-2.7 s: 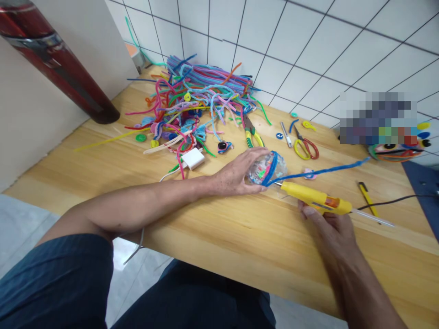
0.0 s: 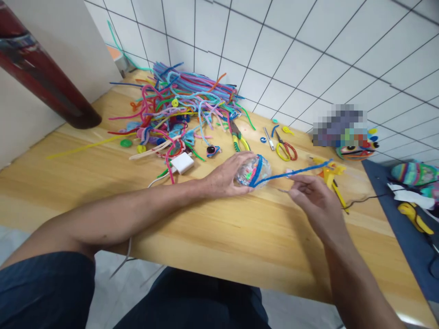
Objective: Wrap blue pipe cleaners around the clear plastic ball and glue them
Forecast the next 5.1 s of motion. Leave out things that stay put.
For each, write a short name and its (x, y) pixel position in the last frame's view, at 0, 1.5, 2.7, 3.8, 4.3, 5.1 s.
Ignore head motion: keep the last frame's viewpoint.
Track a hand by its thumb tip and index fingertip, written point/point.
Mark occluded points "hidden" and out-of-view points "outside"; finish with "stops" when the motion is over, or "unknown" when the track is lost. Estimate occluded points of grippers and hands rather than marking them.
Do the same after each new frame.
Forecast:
blue pipe cleaner: (292, 173) (291, 166) (292, 165) (283, 163) (281, 161) (283, 164)

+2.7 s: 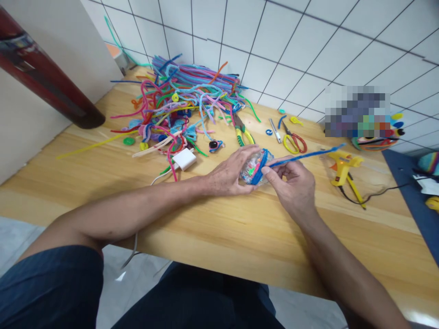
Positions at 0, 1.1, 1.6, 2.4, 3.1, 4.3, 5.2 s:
blue pipe cleaner: (299, 157) (289, 155) (287, 153) (289, 157) (274, 160) (283, 160) (283, 157)
right hand: (265, 168)/(268, 171) (267, 167)/(269, 167) (265, 166)/(271, 165) (279, 160)/(283, 168) (269, 169)/(267, 172) (287, 157)/(288, 168) (291, 153)/(287, 164)

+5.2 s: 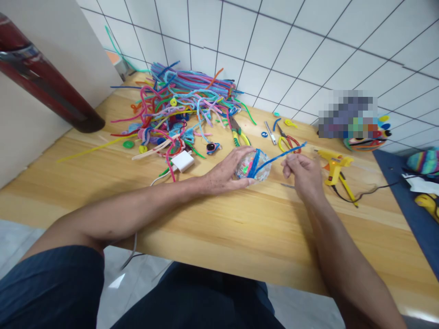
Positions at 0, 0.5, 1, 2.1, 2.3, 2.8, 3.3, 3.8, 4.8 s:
left hand: (252, 185)/(258, 150) (253, 188)/(262, 154) (252, 188)/(263, 157) (251, 190)/(263, 160) (252, 190)/(264, 159) (251, 189)/(264, 160) (250, 190)/(264, 159) (253, 189)/(255, 150) (237, 145)/(236, 147)
right hand: (284, 154)/(282, 164) (265, 169)/(272, 173) (261, 167)/(265, 169) (260, 167)/(267, 163) (261, 167)/(266, 164) (261, 167)/(263, 160) (260, 166)/(262, 160) (256, 170)/(259, 161) (254, 174)/(259, 164)

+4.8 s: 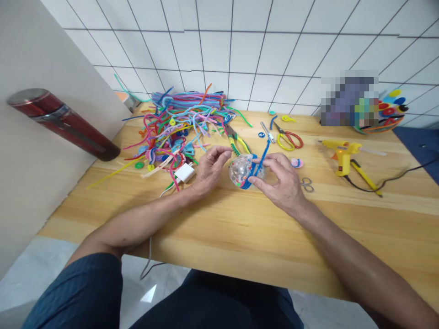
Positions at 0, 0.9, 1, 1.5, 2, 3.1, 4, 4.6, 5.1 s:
blue pipe cleaner: (265, 153) (262, 155) (263, 156) (263, 156) (265, 159) (266, 162) (262, 161) stops
left hand: (230, 151)/(231, 152) (252, 197)/(251, 155) (251, 195)/(251, 155) (249, 190)/(252, 155) (249, 191)/(252, 156) (251, 190)/(252, 157) (251, 188)/(250, 160) (253, 186)/(253, 159) (251, 188)/(254, 160)
right hand: (249, 176)/(253, 166) (249, 176)/(252, 168) (249, 176)/(253, 167) (251, 172)/(256, 168) (254, 169)/(261, 172) (253, 170)/(261, 172) (253, 169)/(260, 171) (252, 169)/(260, 172) (254, 169)/(264, 173)

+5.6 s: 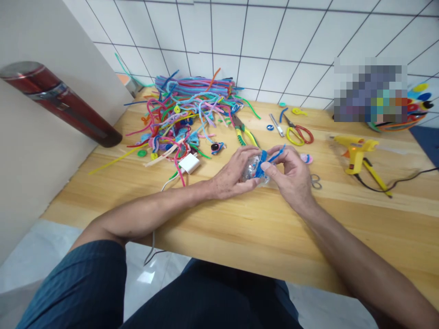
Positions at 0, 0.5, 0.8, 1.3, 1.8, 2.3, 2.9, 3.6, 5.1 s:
blue pipe cleaner: (272, 159) (274, 159) (273, 160) (273, 160) (273, 161) (270, 162) (270, 161) (272, 161) (260, 150)
left hand: (259, 184)/(264, 154) (260, 184)/(265, 154) (260, 185)/(266, 155) (259, 187)/(266, 151) (258, 185)/(265, 150) (258, 184)/(264, 149) (258, 187)/(263, 152) (259, 191)/(264, 151) (257, 180)/(257, 143)
right hand: (262, 163)/(270, 164) (266, 161)/(267, 159) (265, 161)/(267, 162) (263, 163)/(271, 166) (268, 162)/(269, 158) (264, 166)/(265, 161) (263, 166)/(267, 161) (264, 165)/(268, 160) (260, 168)/(261, 158)

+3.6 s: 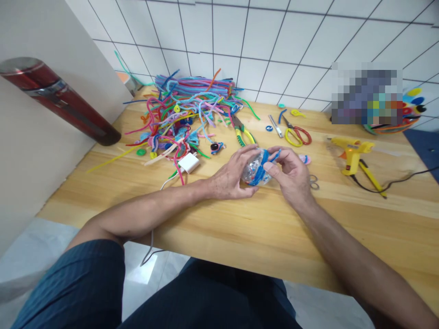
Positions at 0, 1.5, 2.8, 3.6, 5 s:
clear plastic ball: (259, 169) (257, 162) (256, 158) stops
blue pipe cleaner: (271, 161) (260, 150) (264, 147) (264, 143) (266, 141)
yellow hot glue gun: (353, 150) (353, 150) (353, 150) (310, 174) (306, 170)
left hand: (257, 191)/(263, 151) (256, 180)/(256, 144) stops
right hand: (263, 164)/(267, 160) (259, 167)/(260, 158) (339, 159)/(350, 160) (294, 188)/(296, 192) (288, 183)/(293, 191)

